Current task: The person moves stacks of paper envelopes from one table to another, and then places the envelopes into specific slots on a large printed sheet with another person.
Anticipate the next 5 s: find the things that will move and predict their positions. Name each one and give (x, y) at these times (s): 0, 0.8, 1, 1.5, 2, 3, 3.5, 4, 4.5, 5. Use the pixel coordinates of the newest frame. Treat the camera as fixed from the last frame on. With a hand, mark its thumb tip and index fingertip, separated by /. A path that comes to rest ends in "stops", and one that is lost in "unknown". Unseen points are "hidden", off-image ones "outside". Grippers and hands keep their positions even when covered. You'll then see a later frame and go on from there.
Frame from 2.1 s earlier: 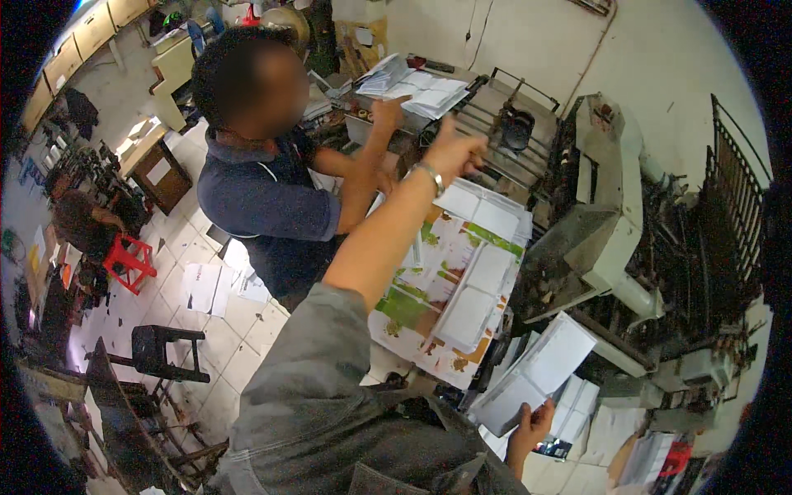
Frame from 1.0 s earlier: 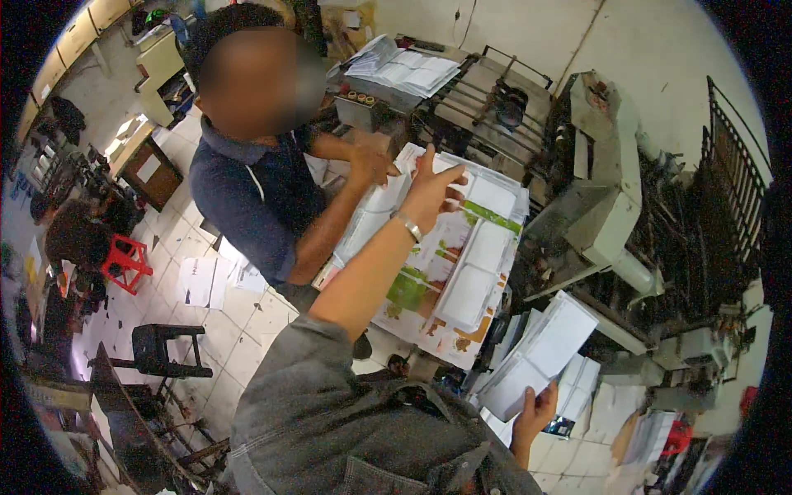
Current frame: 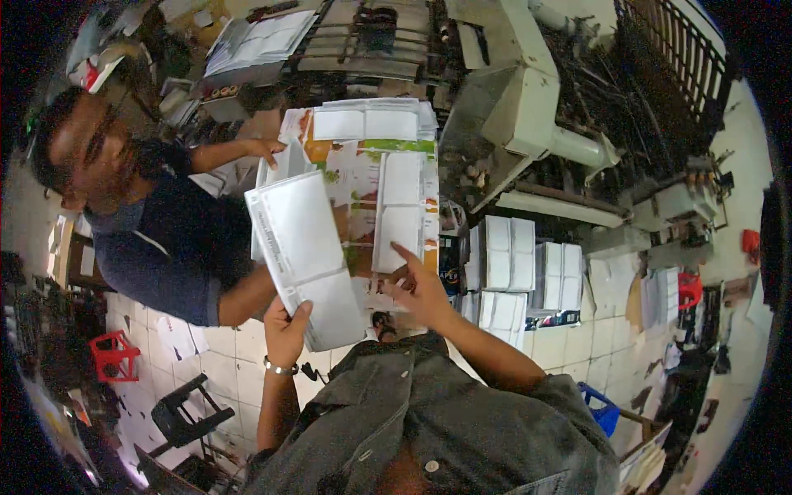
stack of white envelopes with printed edge: (307, 262) (320, 263) (328, 267) (315, 263) (331, 229) (353, 281) stops
stack of white envelopes: (398, 210) (398, 210) (398, 210) (398, 210) (398, 210) (402, 214) (399, 216) (393, 222) (407, 221) (466, 270)
left hand: (307, 304)/(304, 293) (315, 297)/(313, 287) (323, 299)/(322, 287) (310, 297)/(307, 285) (324, 254)/(307, 232) (392, 226)/(377, 204) (389, 233)/(375, 216) (368, 221)/(362, 218) (336, 202)/(345, 203) (393, 223)/(382, 204)
right hand: (387, 291)/(395, 248) (494, 342)/(490, 333) (488, 345)/(489, 332) (487, 309)/(500, 292) (448, 247)/(459, 227) (411, 227)/(432, 213) (406, 219)/(420, 216) (399, 225)/(415, 216) (401, 241)/(415, 213) (460, 308)/(476, 288)

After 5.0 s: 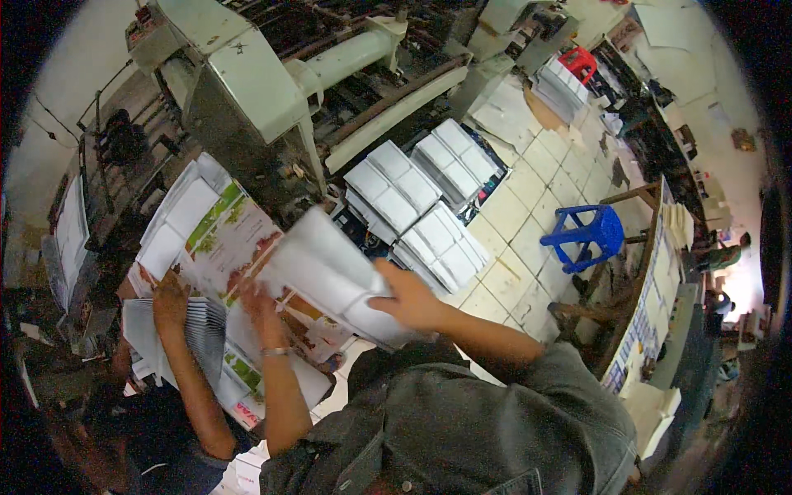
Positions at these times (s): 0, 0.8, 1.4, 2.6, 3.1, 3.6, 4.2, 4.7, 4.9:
stack of white envelopes: (339, 280) (494, 281) (391, 174) (382, 177) (385, 172) (388, 164) (397, 163) (400, 167) (404, 169)
stack of white envelopes: hidden hidden (276, 283) (276, 283) (276, 283) (306, 271) (333, 219) (333, 219) (320, 259)
left hand: (261, 286)/(244, 275) (470, 299)/(462, 284) (370, 305)/(344, 290) (294, 291)/(252, 289) (283, 286)/(240, 278) (309, 278)/(267, 267) (352, 248)/(323, 211) (345, 232)/(315, 206) (318, 252)/(295, 235)
right hand: (373, 303)/(370, 272) (503, 290)/(500, 271) (395, 184)/(398, 178) (389, 182)/(416, 176) (396, 171)/(424, 172) (365, 185)/(367, 163) (382, 195)/(375, 180) (381, 204)/(375, 183) (386, 207)/(378, 181)

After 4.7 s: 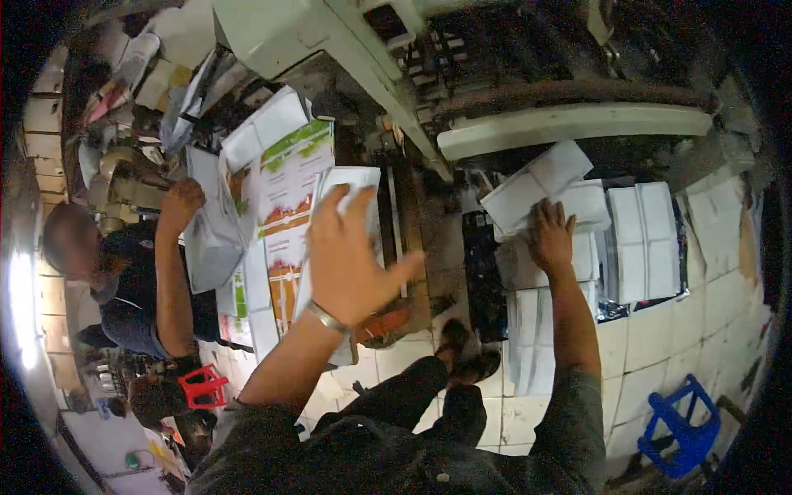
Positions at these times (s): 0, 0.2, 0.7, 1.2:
stack of white envelopes: (563, 210) (568, 217) (619, 236) (619, 236)
stack of white envelopes: (343, 254) (344, 263) (554, 236) (564, 212)
left hand: (405, 251)/(370, 190) (377, 247)/(357, 208) (542, 251)/(554, 239) (558, 209)/(554, 185)

